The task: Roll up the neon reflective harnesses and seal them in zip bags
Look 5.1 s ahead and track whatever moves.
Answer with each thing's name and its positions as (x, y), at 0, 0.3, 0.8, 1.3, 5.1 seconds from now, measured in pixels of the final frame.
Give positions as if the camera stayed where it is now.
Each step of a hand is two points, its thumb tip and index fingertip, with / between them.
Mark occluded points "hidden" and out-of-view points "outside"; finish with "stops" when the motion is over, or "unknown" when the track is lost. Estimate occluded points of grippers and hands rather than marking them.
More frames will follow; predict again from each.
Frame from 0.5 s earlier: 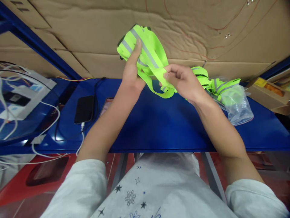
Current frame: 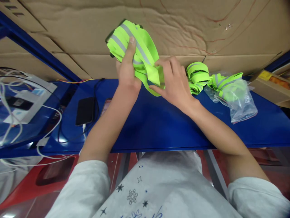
neon reflective harness: (135, 51) (131, 51) (159, 62) (172, 68) (177, 79)
right hand: (150, 85)/(153, 69) (155, 77)/(153, 77) (177, 56)/(179, 24) (167, 61)/(166, 47) (166, 75)/(175, 68)

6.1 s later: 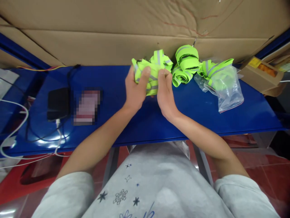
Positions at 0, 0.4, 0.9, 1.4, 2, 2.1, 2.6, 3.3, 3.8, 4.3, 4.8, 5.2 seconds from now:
neon reflective harness: (148, 76) (144, 101) (159, 118) (155, 109) (152, 104) (151, 103) (149, 101) (161, 100) (146, 95) (149, 87) (144, 109) (140, 119)
clear zip bag: (228, 91) (228, 91) (167, 87) (161, 78) (157, 76) (159, 78) (146, 68) (155, 62) (130, 72) (151, 93) (141, 104) (140, 111)
left hand: (149, 68)/(148, 69) (144, 95)/(146, 90) (166, 117)/(166, 106) (159, 104)/(154, 104) (148, 92)/(148, 98) (145, 90)/(146, 98) (140, 93)/(146, 95) (146, 106)/(154, 84) (147, 96)/(155, 91) (152, 103)/(167, 106) (145, 104)/(147, 88) (131, 90)/(146, 100)

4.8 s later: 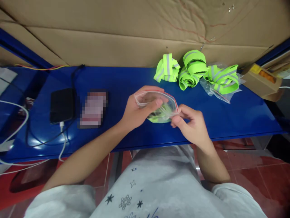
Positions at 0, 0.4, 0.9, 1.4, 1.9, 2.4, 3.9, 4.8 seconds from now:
neon reflective harness: (159, 113) (158, 123) (161, 121) (158, 123) (162, 124) (164, 123) (163, 121) (166, 124)
clear zip bag: (158, 107) (158, 114) (164, 115) (162, 116) (166, 117) (167, 114) (167, 112) (169, 116)
left hand: (164, 107)/(163, 91) (153, 93)/(161, 103) (167, 110)/(172, 104) (165, 103)/(170, 110) (165, 107)/(173, 104) (160, 97)/(168, 99) (153, 89)/(168, 95) (170, 117)/(174, 99)
right hand: (172, 114)/(174, 114) (167, 146)/(172, 116) (185, 118)/(186, 114) (180, 125)/(180, 121) (190, 123)/(189, 122) (189, 112)/(192, 95) (185, 108)/(187, 108) (182, 111)/(185, 113)

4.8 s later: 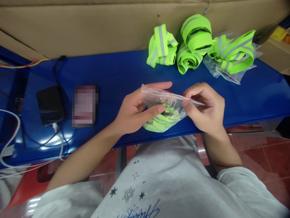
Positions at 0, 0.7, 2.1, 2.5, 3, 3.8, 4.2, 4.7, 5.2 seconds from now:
neon reflective harness: (162, 117) (164, 118) (165, 120) (164, 123) hidden hidden (148, 82) (134, 68) (125, 58)
clear zip bag: (165, 108) (168, 110) (168, 114) (168, 118) hidden hidden (142, 66) (127, 59) (118, 55)
clear zip bag: (231, 71) (231, 71) (231, 71) (231, 71) (231, 71) (231, 71) (231, 71) (231, 71) (238, 68)
left hand: (166, 110)/(170, 86) (166, 113)/(173, 92) (162, 105)/(164, 102) (166, 111)/(168, 110) (160, 104)/(164, 104) (155, 97)/(152, 62) (152, 87)/(136, 68) unknown
right hand: (182, 100)/(185, 102) (181, 105)/(186, 108) (176, 111)/(177, 109) (172, 116)/(172, 116) (176, 111)/(173, 109) (192, 91)/(186, 90) (218, 78)/(214, 70) (216, 89)/(211, 82) (223, 79)/(223, 72)

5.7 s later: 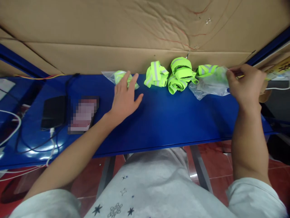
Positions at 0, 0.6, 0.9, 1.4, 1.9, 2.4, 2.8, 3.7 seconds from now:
neon reflective harness: (156, 75) (159, 80) (153, 99) (141, 90) (145, 89) (155, 97) (152, 95) (150, 99)
clear zip bag: (211, 87) (211, 100) stops
left hand: (145, 97)/(139, 76) (161, 91)/(154, 76) (153, 97)/(146, 99) (124, 75)/(129, 84) (150, 95)/(144, 78) (160, 109)/(164, 100) (153, 103)/(157, 97) (169, 128)/(166, 124)
right hand: (228, 75)/(226, 72) (183, 92)/(178, 87) (156, 112)/(153, 84) (156, 118)/(155, 110) (155, 117)/(152, 107) (195, 116)/(205, 127) (178, 127)/(171, 116) (171, 144)/(168, 124)

